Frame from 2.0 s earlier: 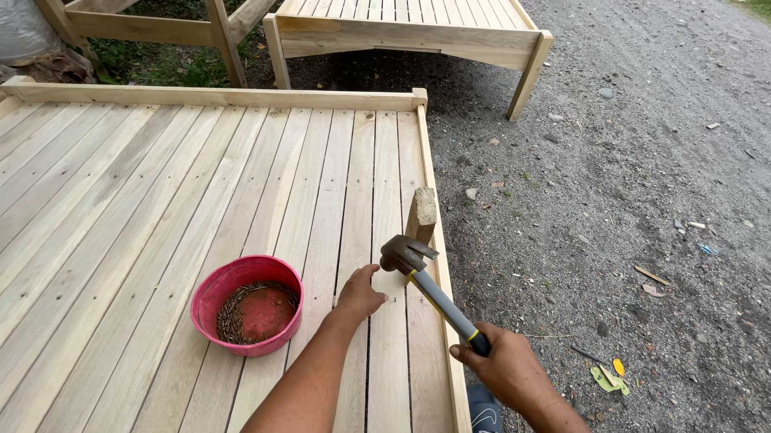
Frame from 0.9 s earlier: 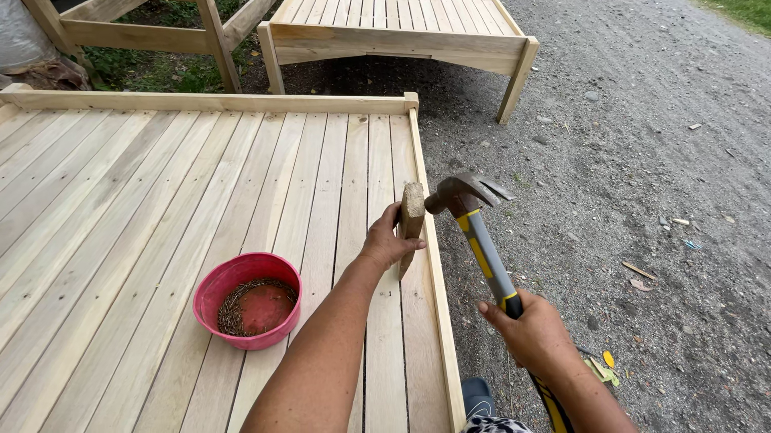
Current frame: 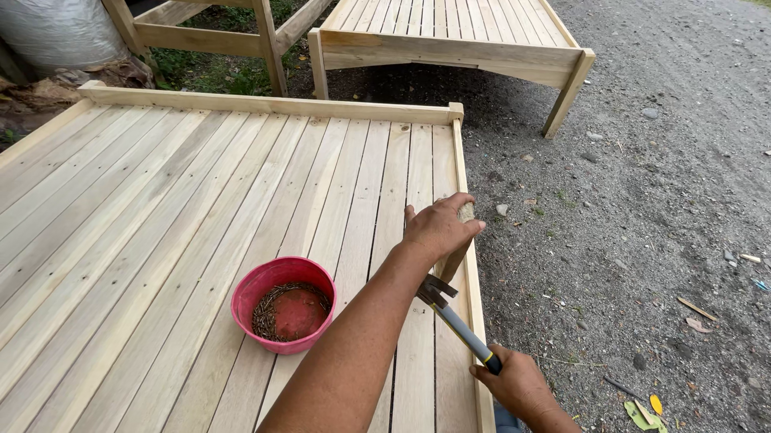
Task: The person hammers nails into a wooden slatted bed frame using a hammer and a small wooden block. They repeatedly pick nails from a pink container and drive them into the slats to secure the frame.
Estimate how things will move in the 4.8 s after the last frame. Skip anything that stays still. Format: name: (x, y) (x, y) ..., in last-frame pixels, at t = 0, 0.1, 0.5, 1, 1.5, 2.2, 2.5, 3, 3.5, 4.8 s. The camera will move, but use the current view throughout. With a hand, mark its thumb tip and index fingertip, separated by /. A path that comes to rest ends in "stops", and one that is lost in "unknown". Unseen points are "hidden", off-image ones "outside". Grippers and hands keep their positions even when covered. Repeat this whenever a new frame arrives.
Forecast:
claw hammer with grey and yellow handle: (463, 331) (474, 334) (465, 338) (475, 324) (446, 324) (435, 324) (425, 330) (412, 317) (409, 311) (455, 330)
small tapered wooden block: (459, 241) (457, 241) (455, 246) (459, 239) (456, 245) (456, 242) (456, 242) (456, 242) (456, 242) (476, 233)
left hand: (481, 227)/(471, 200) (482, 228)/(471, 203) (485, 226)/(473, 203) (484, 225)/(473, 201) (482, 217)/(469, 188) (447, 248)/(413, 211) (426, 308)/(427, 318) (417, 317)/(409, 328) (412, 304)/(408, 324) (476, 226)/(497, 196)
right hand: (475, 372)/(489, 372) (479, 371)/(488, 365) (480, 375)/(490, 370) (481, 371)/(496, 375) (451, 363)/(467, 365) (432, 356)/(449, 362) (407, 362)/(412, 359) (469, 297)/(472, 301) (506, 322)/(500, 330) (483, 375)/(485, 369)

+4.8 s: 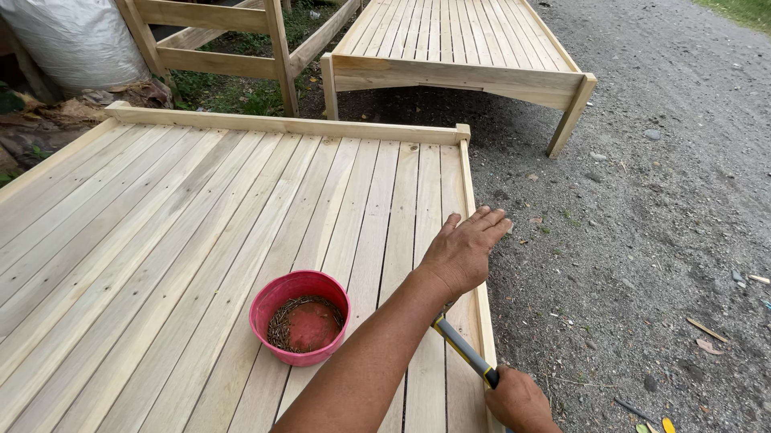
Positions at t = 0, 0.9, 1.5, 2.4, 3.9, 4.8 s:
claw hammer with grey and yellow handle: (463, 346) (487, 353) (476, 350) (478, 357) (429, 330) (425, 344)
small tapered wooden block: (484, 250) (473, 260) stops
left hand: (484, 242)/(505, 214) (476, 253)/(495, 237) (476, 247)/(491, 226) (477, 247)/(491, 224) (346, 337)/(335, 313) (342, 327)/(342, 325)
right hand: (491, 392)/(493, 387) (497, 392)/(507, 394) (502, 400)/(503, 393) (503, 407)/(501, 398) (453, 379)/(460, 371) (425, 391)/(440, 392)

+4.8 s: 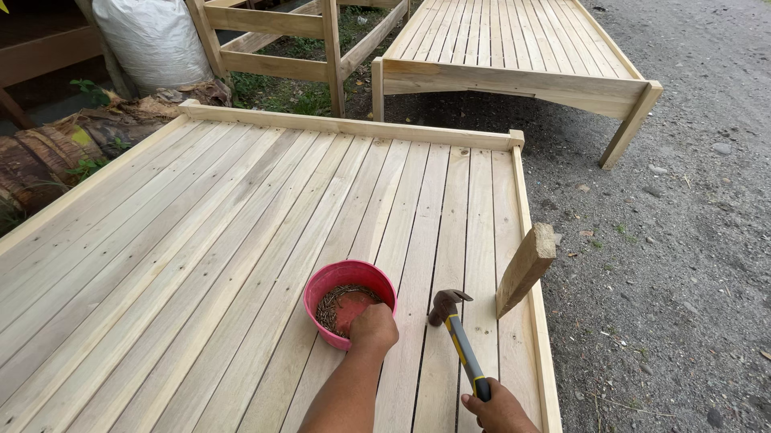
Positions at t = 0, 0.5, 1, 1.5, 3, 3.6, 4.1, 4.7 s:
claw hammer with grey and yellow handle: (465, 350) (490, 305) (593, 282) (571, 307) (502, 337) (501, 336) (500, 356) (512, 310)
small tapered wooden block: (526, 268) (526, 268) (530, 261) (506, 239) (482, 254) (510, 353) (500, 276) (528, 336)
left hand: (385, 325)/(384, 323) (417, 284)/(408, 252) (563, 284)/(517, 227) (514, 239)/(501, 228) (492, 252)/(481, 229) (519, 378)/(516, 335) (510, 286)/(495, 254) (541, 369)/(543, 326)
right hand: (463, 397)/(478, 400) (490, 341)/(490, 362) (568, 307)/(562, 327) (553, 328)/(550, 351) (498, 378)/(514, 381) (478, 386)/(496, 388) (486, 398)/(504, 397) (487, 387)/(510, 376)

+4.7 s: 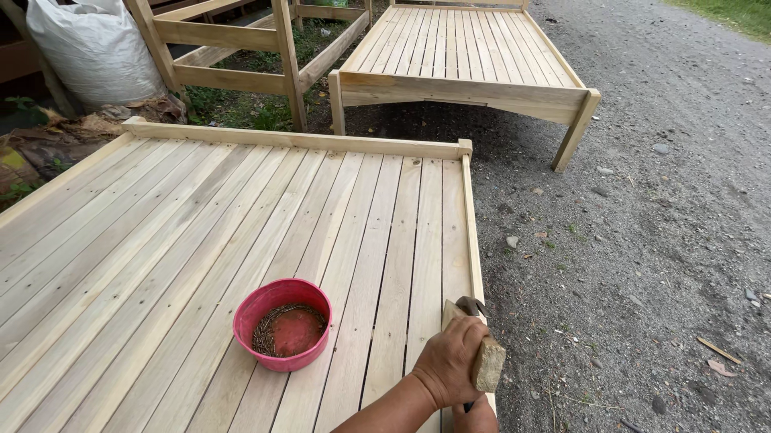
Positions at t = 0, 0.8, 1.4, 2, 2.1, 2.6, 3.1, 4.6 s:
claw hammer with grey and yellow handle: (472, 315) (451, 354) (463, 286) (479, 243) (473, 231) (462, 198) (446, 195) (401, 220)
small tapered wooden block: (472, 343) (419, 299) (403, 248) (396, 229) (389, 219) (389, 190) (365, 201) (341, 225)
left hand: (489, 375)/(487, 332) (441, 311)/(435, 276) (423, 260)/(426, 226) (416, 245)/(420, 210) (407, 231)/(410, 198) (411, 200)/(410, 172) (387, 210)/(388, 188) (363, 252)/(360, 235)
right hand: (450, 394)/(473, 381) (436, 396)/(448, 400) (459, 306)/(463, 328) (481, 258)/(490, 282) (476, 247)/(487, 270) (472, 212)/(482, 232) (454, 204)/(466, 221) (413, 230)/(425, 243)

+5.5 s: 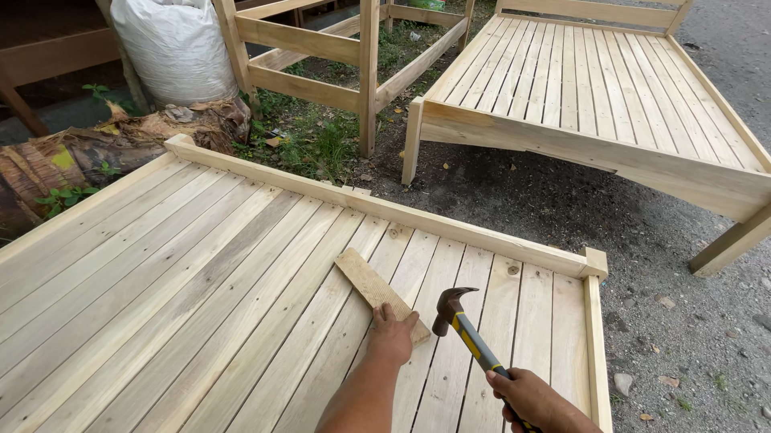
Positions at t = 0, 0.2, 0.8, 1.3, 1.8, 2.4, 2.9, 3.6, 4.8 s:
claw hammer with grey and yellow handle: (478, 346) (490, 351) (489, 353) (488, 349) (487, 349) (483, 350) (478, 352) (484, 354) (480, 274)
small tapered wooden block: (382, 295) (378, 292) (368, 284) (396, 260) (401, 258) (420, 254) (423, 246) (417, 253) (414, 257)
left hand: (401, 338)/(413, 312) (402, 335)/(405, 313) (390, 334)/(391, 318) (386, 237)/(387, 244) (397, 229)/(392, 238) (419, 244)/(408, 227) (426, 235)/(411, 210) (420, 249)/(413, 223) (419, 265)/(412, 251)
right hand: (492, 375)/(499, 399) (493, 376)/(497, 401) (494, 382)/(493, 405) (492, 377)/(493, 402) (490, 379)/(492, 402) (488, 383)/(494, 405) (483, 387)/(491, 405) (487, 387)/(498, 403) (484, 340)/(504, 340)

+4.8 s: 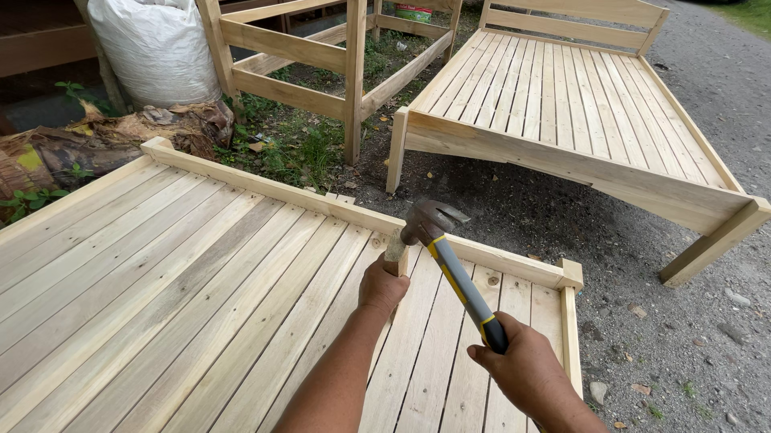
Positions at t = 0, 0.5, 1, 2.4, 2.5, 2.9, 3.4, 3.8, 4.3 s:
claw hammer with grey and yellow handle: (461, 284) (459, 289) (458, 286) (451, 360) (450, 360) (436, 392) (413, 420) (396, 431) outside
left hand: (401, 274)/(395, 260) (402, 277)/(395, 263) (402, 275)/(396, 268) (364, 299)/(355, 258) (357, 298)/(351, 258) (334, 322)/(324, 290) (314, 380)/(315, 345) (299, 400)/(306, 373) (285, 396)/(291, 383)
right hand: (464, 351)/(483, 350) (470, 357)/(484, 360) (470, 353)/(486, 354) outside/(510, 408) outside/(512, 398) outside/(506, 431) outside outside outside/(406, 432)

